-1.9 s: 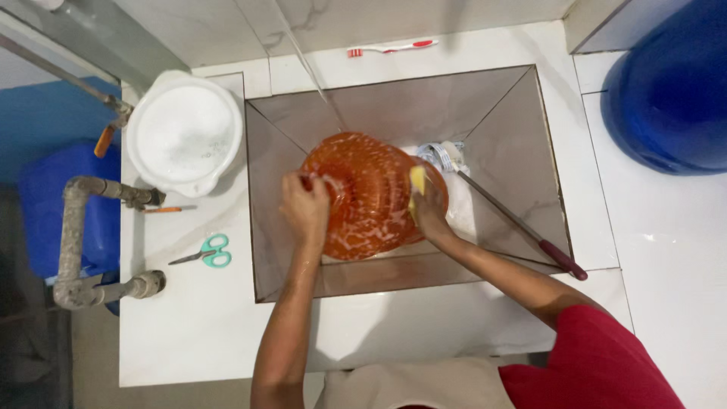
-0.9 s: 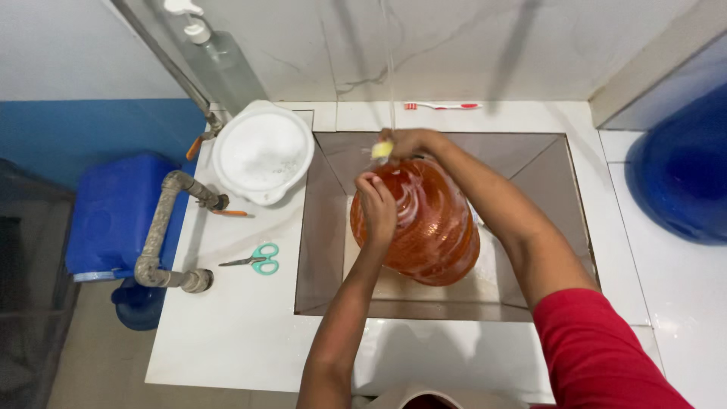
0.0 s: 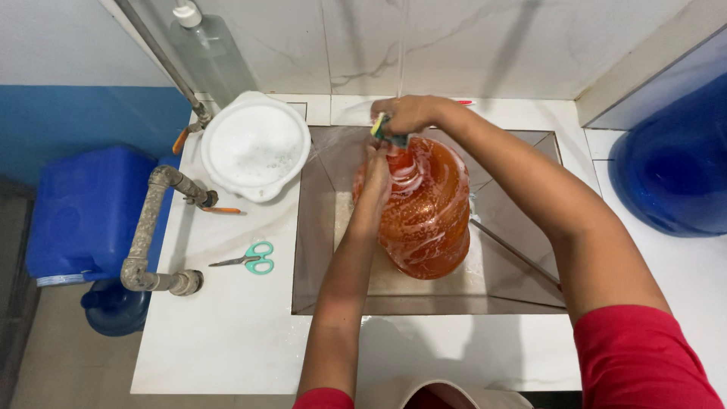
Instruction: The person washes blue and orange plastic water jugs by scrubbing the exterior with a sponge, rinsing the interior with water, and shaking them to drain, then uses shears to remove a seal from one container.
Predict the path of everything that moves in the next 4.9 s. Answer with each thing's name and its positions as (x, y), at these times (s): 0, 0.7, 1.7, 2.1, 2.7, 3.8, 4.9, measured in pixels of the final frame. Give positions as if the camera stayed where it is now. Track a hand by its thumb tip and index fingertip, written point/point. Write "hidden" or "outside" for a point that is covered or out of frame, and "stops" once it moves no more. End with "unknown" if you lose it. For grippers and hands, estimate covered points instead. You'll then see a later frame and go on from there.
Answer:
yellow and green sponge: (386, 130) hidden (258, 148) stops
left hand: (384, 145)/(385, 141) (386, 148)/(388, 142) (382, 140)/(382, 137) (379, 151)/(368, 147) (388, 161)/(396, 153) (353, 156)/(345, 150) (385, 144)/(387, 142)
right hand: (390, 132)/(379, 128) (396, 146)/(385, 136) (367, 112)/(363, 119) (402, 141)/(400, 145) (397, 130)/(394, 142) (395, 130)/(392, 140) (396, 128)/(390, 136)

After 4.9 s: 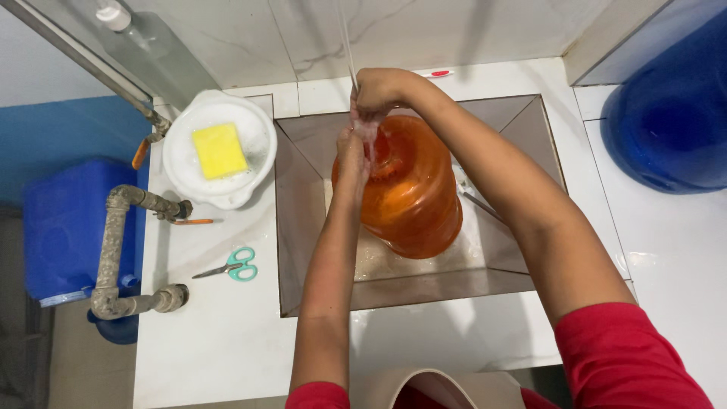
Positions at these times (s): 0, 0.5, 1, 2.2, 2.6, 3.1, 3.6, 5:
orange plastic water jug: (403, 187) (408, 191) (350, 148) (449, 186) (452, 221) (449, 186) (433, 213) (435, 187)
left hand: (362, 126)/(364, 123) (342, 122)/(362, 117) (301, 202)/(320, 194) (304, 208)/(312, 196) (317, 210)/(327, 195) (307, 221)/(321, 200) (281, 232)/(296, 205) (271, 206)/(288, 189)
right hand: (366, 111)/(361, 120) (360, 149)/(362, 117) (306, 11)/outside (653, 82)/(645, 98) (629, 144)/(612, 156) (633, 160)/(621, 165) (629, 158)/(608, 164) (621, 144)/(603, 156)

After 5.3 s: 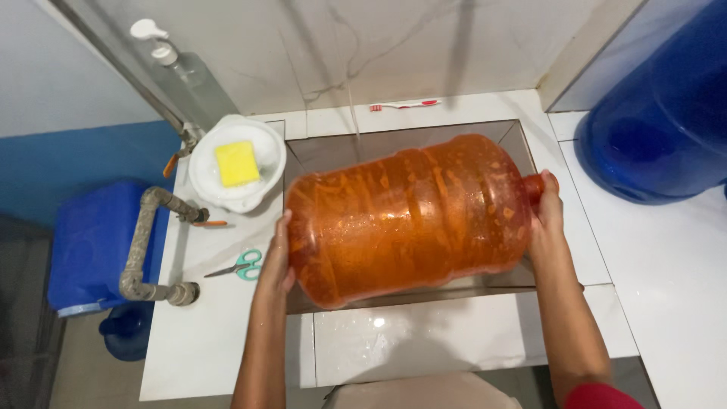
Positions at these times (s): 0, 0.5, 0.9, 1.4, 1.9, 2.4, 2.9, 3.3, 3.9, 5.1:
orange plastic water jug: (411, 222) (373, 228) (372, 239) (400, 236) (420, 208) (391, 210) (390, 210) (385, 207) (387, 200) (384, 197)
left hand: (282, 203)/(297, 201) (298, 228)/(294, 220) (319, 231)/(309, 233) (363, 230)/(345, 226) (196, 217)/(196, 224) (342, 203)/(317, 196) (356, 181)/(341, 158) (393, 177)/(380, 165) (387, 171)/(369, 157) (375, 182)/(370, 168)
right hand: (549, 156)/(536, 158) (434, 180)/(422, 184) (410, 203)/(402, 210) (430, 203)/(433, 207) (446, 197)/(461, 169) (379, 169)/(371, 158) (354, 152)/(350, 162) (349, 152)/(348, 159) (355, 149)/(352, 162) (345, 137)/(345, 149)

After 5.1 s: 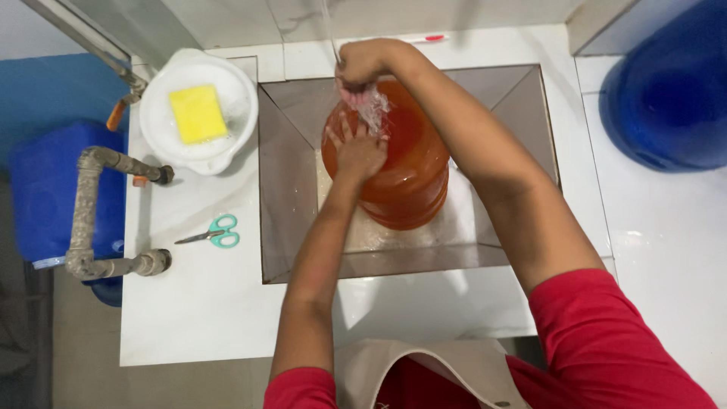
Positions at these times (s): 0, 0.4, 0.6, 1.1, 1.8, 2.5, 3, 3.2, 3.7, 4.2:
orange plastic water jug: (392, 159) (401, 163) (402, 161) (409, 171) (402, 175) (451, 167) (454, 158) (432, 165) (442, 155) (433, 161)
left hand: (382, 141)/(376, 123) (396, 138)/(389, 111) (388, 129)/(353, 107) (407, 120)/(387, 100) (391, 122)/(381, 102) (411, 151)/(392, 136) (299, 176)/(298, 168) (293, 182)/(295, 173) (176, 191)/(141, 177) (174, 194)/(143, 171)
right hand: (348, 86)/(348, 101) (347, 85)/(343, 98) (345, 83)/(343, 94) (346, 87)/(342, 97) (357, 107)/(358, 118) (449, 142)/(466, 119) (460, 135)/(469, 107) (426, 159)/(430, 124) (447, 145)/(454, 124) (438, 152)/(449, 132)

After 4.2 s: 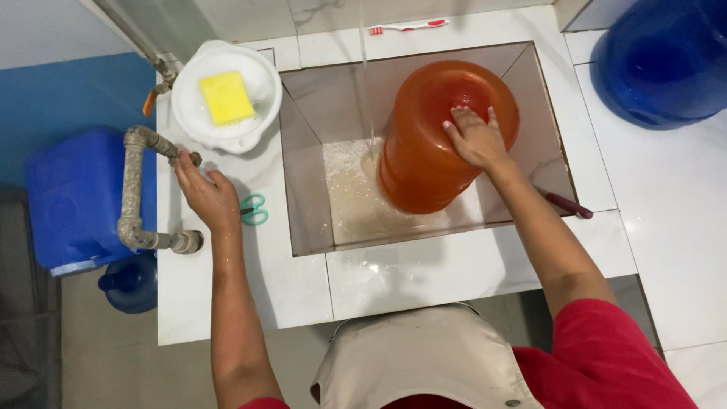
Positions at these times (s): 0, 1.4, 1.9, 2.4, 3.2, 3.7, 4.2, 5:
orange plastic water jug: (444, 136) (564, 57) (469, 47) outside (502, 15) (490, 47) (449, 48) (592, 77)
orange valve lever: (179, 158) (209, 164) stops
left hand: (210, 174)/(184, 151) (385, 105)/(415, 102) (354, 126)/(377, 111) (326, 93)/(349, 80) (323, 63)/(345, 61) (396, 100)/(414, 98) (408, 121)/(421, 124) (489, 102)/(494, 113)
right hand: (449, 126)/(456, 110) (577, 92)/(531, 82) (478, 97)/(439, 94) (422, 57)/(393, 59) (508, 43)/(476, 36) (573, 49)/(539, 39) (556, 75)/(534, 57) outside

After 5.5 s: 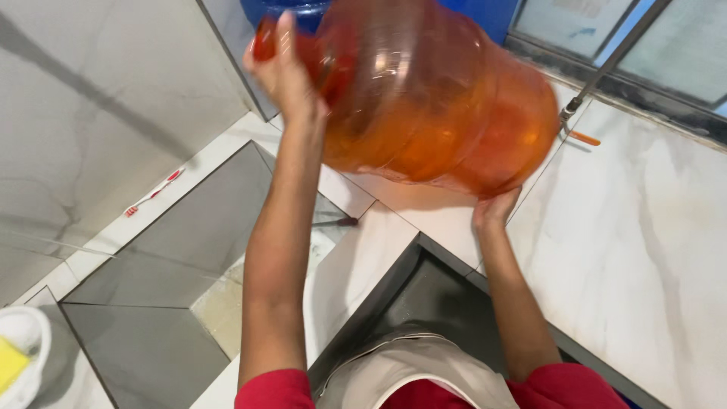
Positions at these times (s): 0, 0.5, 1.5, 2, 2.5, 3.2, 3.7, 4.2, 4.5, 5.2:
orange plastic water jug: (426, 97) (424, 91) hidden hidden hidden hidden hidden (450, 146) stops
small blue plastic jerrycan: hidden hidden outside outside outside outside outside outside (205, 276) (212, 275)
left hand: (289, 27)/(266, 34) outside outside outside outside outside outside outside (175, 312)/(160, 305) (199, 249)/(179, 253)
right hand: (528, 176)/(513, 157) (436, 182)/(482, 151) (189, 396)/(161, 401) outside outside outside (137, 408)/outside (178, 204)/(167, 213) (113, 184)/(107, 192) (152, 251)/(156, 251)

